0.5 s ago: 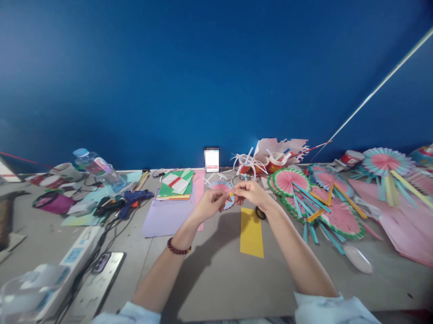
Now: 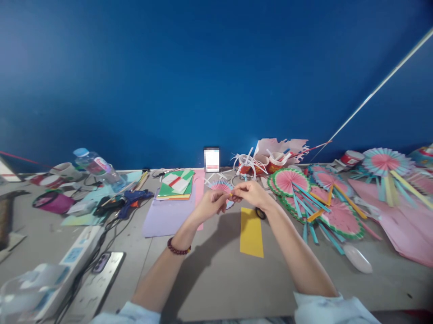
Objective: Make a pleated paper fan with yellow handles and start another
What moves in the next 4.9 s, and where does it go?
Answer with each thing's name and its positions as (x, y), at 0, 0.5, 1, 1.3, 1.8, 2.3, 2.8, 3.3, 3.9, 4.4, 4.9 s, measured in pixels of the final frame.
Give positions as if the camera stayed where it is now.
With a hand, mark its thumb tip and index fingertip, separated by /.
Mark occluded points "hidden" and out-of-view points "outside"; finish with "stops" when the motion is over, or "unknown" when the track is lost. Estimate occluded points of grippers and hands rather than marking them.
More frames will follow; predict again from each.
rolled yellow paper handle: (231, 193) (230, 190) (232, 187) (231, 187) (234, 186) (235, 185) (239, 184) (238, 184) (238, 183) (226, 203) (221, 203)
left hand: (231, 194)/(230, 205) (230, 192)/(229, 202) (231, 195)/(231, 202) (232, 195)/(230, 202) (233, 195)/(232, 203) (232, 194)/(231, 203) (234, 195)/(234, 203) (234, 196)/(232, 203) (237, 201)/(238, 199) (230, 192)/(227, 194) (221, 183)/(221, 189)
right hand: (230, 192)/(231, 197) (230, 187)/(230, 194) (230, 186)/(233, 192) (230, 186)/(233, 193) (228, 189)/(231, 194) (230, 187)/(232, 192) (231, 187)/(234, 192) (231, 186)/(235, 189) (229, 190)/(232, 194) (222, 212)/(228, 213) (219, 216)/(222, 218)

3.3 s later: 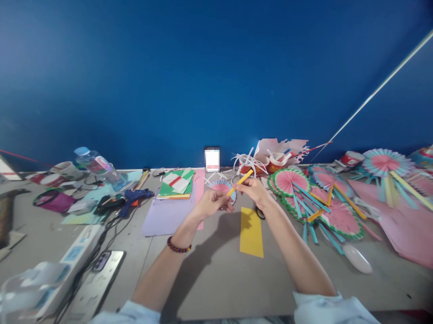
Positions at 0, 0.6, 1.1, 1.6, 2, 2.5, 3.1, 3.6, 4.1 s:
rolled yellow paper handle: (239, 184) (238, 183) (226, 202) (221, 202) (218, 204) (218, 205) (209, 204) (215, 184) (220, 185)
left hand: (234, 196)/(232, 203) (237, 201)/(238, 198) (231, 192)/(228, 193) (221, 183)/(221, 188) (222, 186)/(219, 189) (217, 181)/(217, 188) (215, 178)/(214, 186) (220, 182)/(220, 187) (224, 188)/(222, 186)
right hand: (232, 186)/(235, 189) (229, 190)/(232, 194) (223, 211)/(229, 213) (219, 216)/(222, 218) (217, 220)/(219, 221) (217, 221)/(221, 222) (218, 218)/(218, 219) (249, 187)/(245, 185) (244, 188)/(241, 189)

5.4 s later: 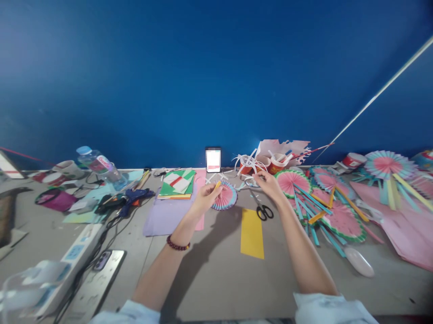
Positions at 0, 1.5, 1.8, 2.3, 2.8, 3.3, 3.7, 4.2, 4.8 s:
rolled yellow paper handle: (217, 186) (224, 193) (225, 194) (225, 195) (226, 196) (219, 191) (221, 190) (222, 190) (218, 182)
white double-sided tape roll: hidden (253, 183) (246, 185) (249, 176) (243, 184) (273, 162) (259, 153) (257, 153) (242, 165)
left hand: (225, 185)/(224, 195) (238, 197)/(234, 187) (238, 197)/(236, 195) (237, 197)/(234, 201) (239, 198)/(236, 201) (231, 189)/(231, 190) (230, 189)/(232, 192) (229, 192)/(229, 193) (222, 181)/(226, 187)

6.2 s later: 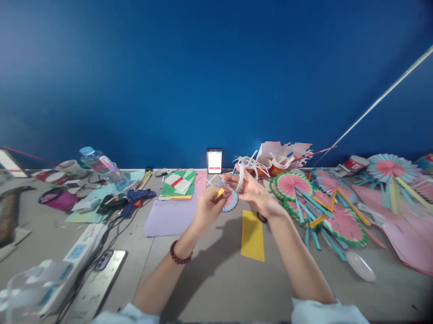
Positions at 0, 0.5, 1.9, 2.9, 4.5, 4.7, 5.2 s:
rolled yellow paper handle: (220, 193) (228, 204) (214, 193) (220, 194) hidden (212, 191) (211, 193)
white double-sided tape roll: (239, 178) (237, 174) (226, 192) (225, 191) (224, 192) (221, 188) (223, 185)
left hand: (229, 194)/(230, 196) (234, 207)/(236, 211) (223, 194)/(226, 183) (233, 203)/(227, 182) unknown
right hand: (239, 195)/(234, 164) (243, 185)/(234, 177) (228, 205)/(218, 189) (232, 198)/(219, 186) (230, 187)/(221, 182) (228, 193)/(220, 189) (225, 198)/(220, 187)

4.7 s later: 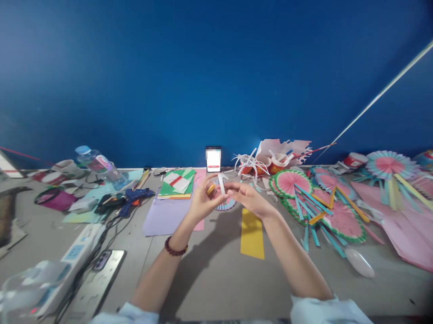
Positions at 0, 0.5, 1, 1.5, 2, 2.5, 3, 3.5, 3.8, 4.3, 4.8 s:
rolled yellow paper handle: (211, 189) (209, 191) (211, 193) (206, 190) (204, 202) (208, 193) (211, 183) (214, 182) stops
white double-sided tape roll: (219, 186) (222, 183) (228, 180) (228, 187) (237, 197) (237, 201) (240, 215) (242, 210) stops
left hand: (229, 196)/(221, 176) (224, 189)/(222, 178) (223, 190)/(225, 189) (219, 187)/(219, 188) (206, 176)/(212, 179) (209, 177)/(209, 179) (214, 182)/(214, 182) (219, 185)/(222, 186) (221, 186)/(224, 187) (221, 187)/(224, 189) (223, 187)/(224, 190)
right hand: (227, 191)/(219, 187) (224, 197)/(219, 185) (228, 190)/(226, 178) (227, 189)/(228, 185) (230, 182)/(233, 185) (235, 185)/(235, 189) (222, 196)/(225, 202) (224, 191)/(225, 194) stops

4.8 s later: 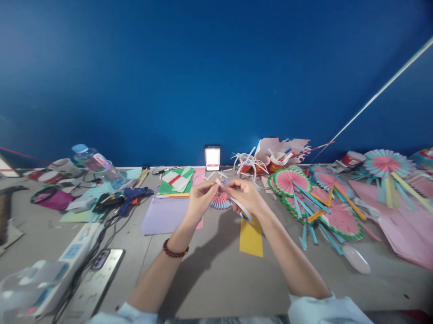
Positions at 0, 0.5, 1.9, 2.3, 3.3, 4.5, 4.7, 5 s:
rolled yellow paper handle: (214, 182) (214, 182) (213, 184) (213, 184) (214, 184) (214, 181) (212, 176) (208, 173)
white double-sided tape roll: (241, 209) (241, 209) (236, 209) (236, 210) (234, 202) (233, 188) (232, 192) (233, 192)
left hand: (222, 185)/(223, 189) (223, 186)/(224, 187) (216, 180)/(218, 183) (216, 180)/(218, 182) (222, 187)/(222, 185) (219, 184)/(209, 177) (207, 176)/(198, 173) (199, 172)/(193, 167)

